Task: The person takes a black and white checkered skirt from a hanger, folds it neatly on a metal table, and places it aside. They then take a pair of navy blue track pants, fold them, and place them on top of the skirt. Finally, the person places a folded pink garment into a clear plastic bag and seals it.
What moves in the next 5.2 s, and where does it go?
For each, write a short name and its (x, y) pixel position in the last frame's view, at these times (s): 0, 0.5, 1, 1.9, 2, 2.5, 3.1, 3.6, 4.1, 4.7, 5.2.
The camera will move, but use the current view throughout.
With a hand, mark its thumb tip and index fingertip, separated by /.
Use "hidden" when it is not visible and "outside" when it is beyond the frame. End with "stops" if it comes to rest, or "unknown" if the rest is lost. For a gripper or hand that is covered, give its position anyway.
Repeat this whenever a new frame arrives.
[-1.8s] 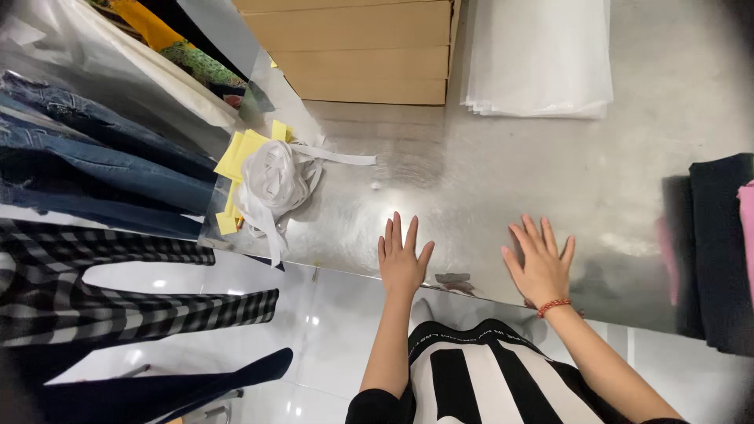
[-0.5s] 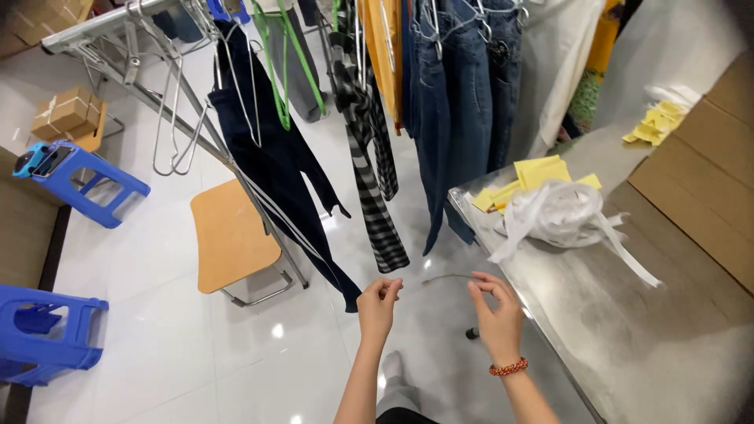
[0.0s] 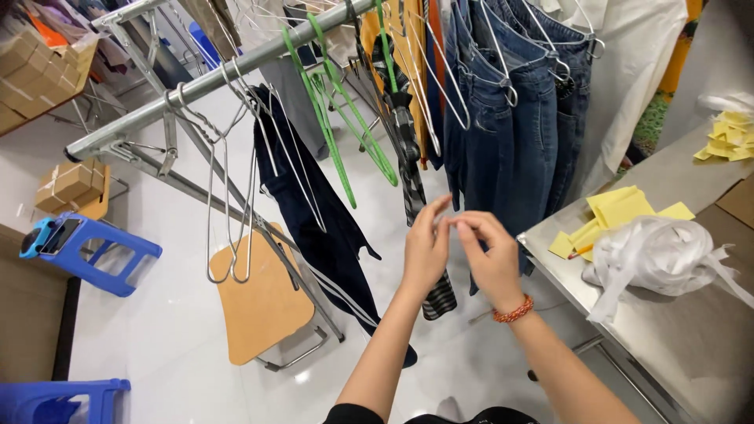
black and white checkered garment: (415, 188) (415, 188) (425, 195) (400, 186) (403, 200) (405, 253) (452, 270) (562, 371) outside outside outside
green plastic hanger: (389, 59) (389, 59) (388, 50) (399, 76) (394, 67) (374, 93) (368, 257) stops
left hand: (444, 219)/(449, 194) (420, 120)/(391, 94) (411, 127)/(399, 118) (375, 166)/(372, 162) (373, 167)/(372, 161) (377, 183)/(373, 175) (431, 210)/(417, 203) (470, 319)/(487, 316) (507, 412)/(538, 420) outside outside
right hand: (460, 222)/(451, 222) (408, 76)/(404, 67) (392, 88)/(386, 88) (393, 39)/(387, 52) (393, 26)/(385, 46) (406, 74)/(404, 66) (472, 339)/(481, 318) outside outside outside outside

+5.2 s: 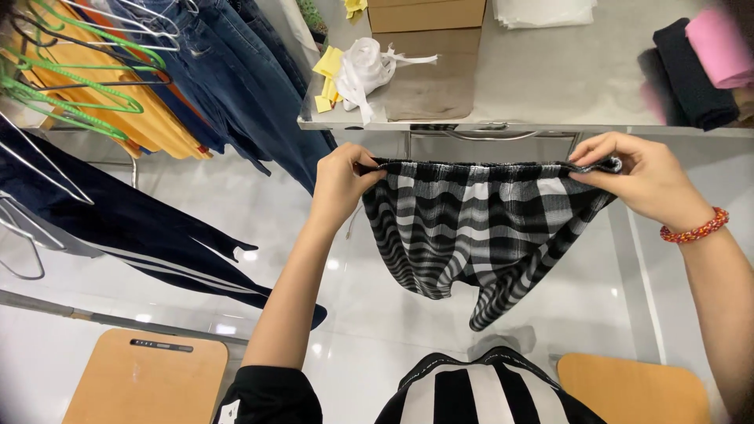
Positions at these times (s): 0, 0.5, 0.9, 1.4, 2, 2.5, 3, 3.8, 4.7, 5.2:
black and white checkered garment: (477, 224) (495, 245) (489, 243) (474, 237) (477, 245) (511, 249) (501, 257) (520, 221) (584, 185) (607, 194)
left hand: (381, 175)/(372, 172) (415, 223)/(424, 221) (463, 218)/(462, 208) (456, 183)/(455, 190) (457, 197)/(443, 186) (490, 211)/(491, 198) (536, 217)/(529, 202) (443, 241)/(454, 247) (545, 263)/(556, 263) (507, 242)/(508, 241)
right hand: (575, 176)/(583, 170) (573, 205)/(568, 194) (503, 187)/(506, 178) (485, 205)/(475, 182) (515, 225)/(507, 209) (568, 203)/(568, 188) (521, 213)/(532, 172) (564, 163)/(553, 153) (674, 94)/(651, 82) (727, 121)/(696, 103)

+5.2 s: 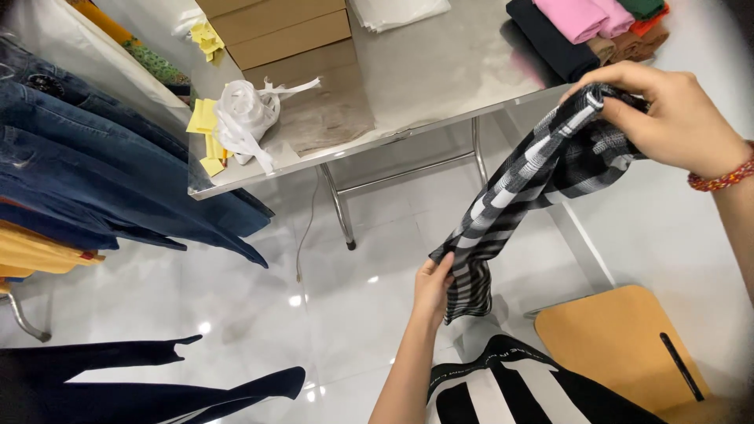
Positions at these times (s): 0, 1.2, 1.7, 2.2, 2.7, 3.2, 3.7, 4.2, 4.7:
black and white checkered garment: (524, 188) (459, 202) (458, 187) (461, 214) (502, 133) (488, 44) (450, 3) (430, 29) (425, 40)
left hand: (451, 254)/(452, 252) (349, 224)/(343, 234) (369, 231)/(358, 237) (388, 253)/(382, 252) (409, 181)/(408, 182) (404, 127)/(408, 135) (376, 63)/(383, 71) (369, 47)/(372, 54) (382, 49)/(376, 51)
right hand: (605, 104)/(574, 93) (512, 130)/(536, 101) (552, 82)/(561, 78) (473, 140)/(511, 106) (546, 22)/outside outside outside outside outside

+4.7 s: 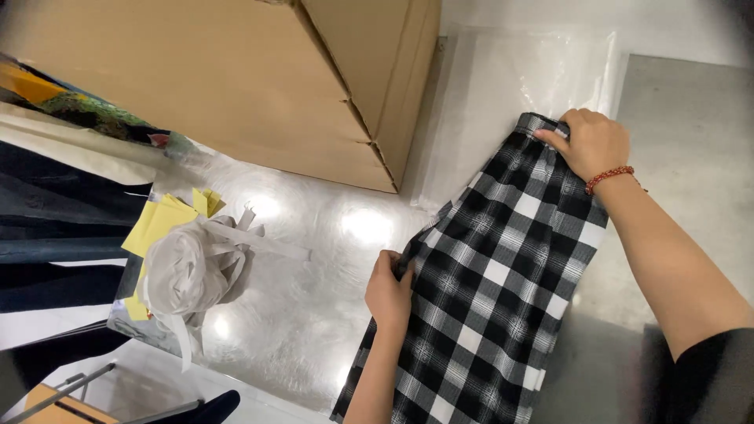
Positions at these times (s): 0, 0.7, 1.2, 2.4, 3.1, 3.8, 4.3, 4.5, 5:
black and white checkered garment: (489, 283) (487, 311) (483, 314) (490, 332) (480, 347) (467, 352) (457, 364) (456, 375) (455, 385)
left hand: (411, 264)/(400, 265) (455, 311)/(445, 287) (449, 308)/(445, 286) (483, 214)/(469, 210) (475, 212)/(464, 215) (445, 264)/(434, 257) (408, 268)/(413, 272) (428, 281)/(415, 277) (442, 298)/(443, 272)
right hand: (537, 133)/(567, 128) (553, 197)/(537, 170) (526, 175)/(546, 153) (541, 238)/(528, 221) (549, 297)/(532, 273) (521, 291)/(538, 257) (531, 317)/(514, 308) (543, 337)/(513, 326) (502, 329)/(519, 293)

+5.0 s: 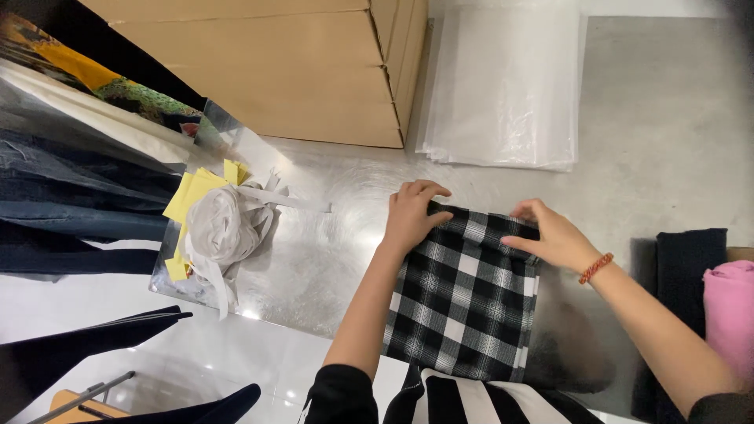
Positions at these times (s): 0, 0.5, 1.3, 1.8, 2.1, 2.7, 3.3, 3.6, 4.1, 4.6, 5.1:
black and white checkered garment: (465, 294) (457, 313) (454, 310) (456, 325) (459, 315) (452, 321) (448, 327) (451, 329) (431, 271) (427, 261) (404, 257)
left hand: (448, 218)/(447, 196) (429, 244)/(430, 236) (410, 262)/(414, 227) (409, 304)/(418, 287) (412, 284)/(417, 272) (418, 284)/(421, 283) (406, 271)/(415, 258) (411, 312)/(419, 304) (409, 296)/(396, 275) (440, 353)/(431, 325) (393, 338)/(386, 323)
right hand: (502, 241)/(515, 214) (514, 274)/(484, 250) (482, 256)/(463, 235) (470, 279)/(467, 257) (462, 266)/(460, 239) (456, 274)/(453, 250) (462, 276)/(441, 259) (457, 289)/(459, 252) (472, 236)/(493, 208) (487, 259)/(491, 239) (478, 293)/(486, 259)

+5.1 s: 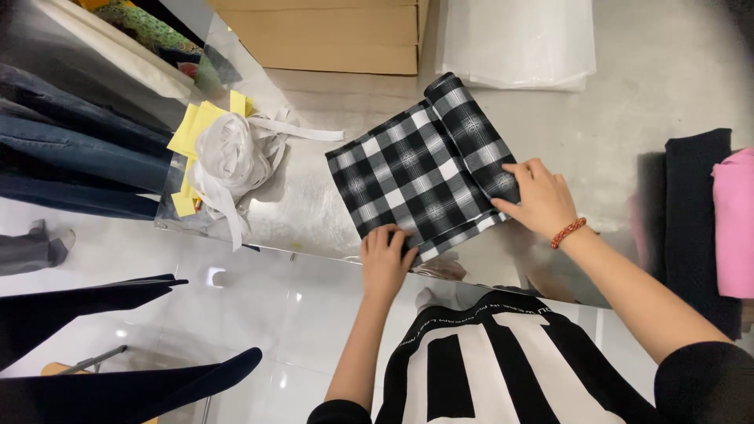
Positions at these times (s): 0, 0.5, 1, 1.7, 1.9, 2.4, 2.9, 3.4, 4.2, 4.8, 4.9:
black and white checkered garment: (424, 171) (411, 179) (418, 177) (418, 177) (422, 178) (420, 189) (425, 185) (409, 193) (409, 195) (403, 214) (402, 214)
left hand: (414, 253)/(407, 238) (354, 238)/(344, 239) (357, 239)/(346, 240) (369, 255)/(356, 254) (375, 259)/(360, 251) (387, 272)/(355, 255) (497, 218)/(489, 195) (433, 161)/(433, 170) (420, 191)/(409, 189) (390, 230)/(389, 223) (395, 230)/(390, 222)
right hand: (499, 202)/(505, 168) (461, 173)/(471, 131) (470, 224)/(448, 204) (489, 209)/(491, 204) (503, 209)/(499, 205) (488, 197)/(486, 187) (488, 179)/(505, 131) (463, 224)/(456, 182) (466, 217)/(456, 177) (441, 244)/(436, 193) (444, 235)/(433, 189)

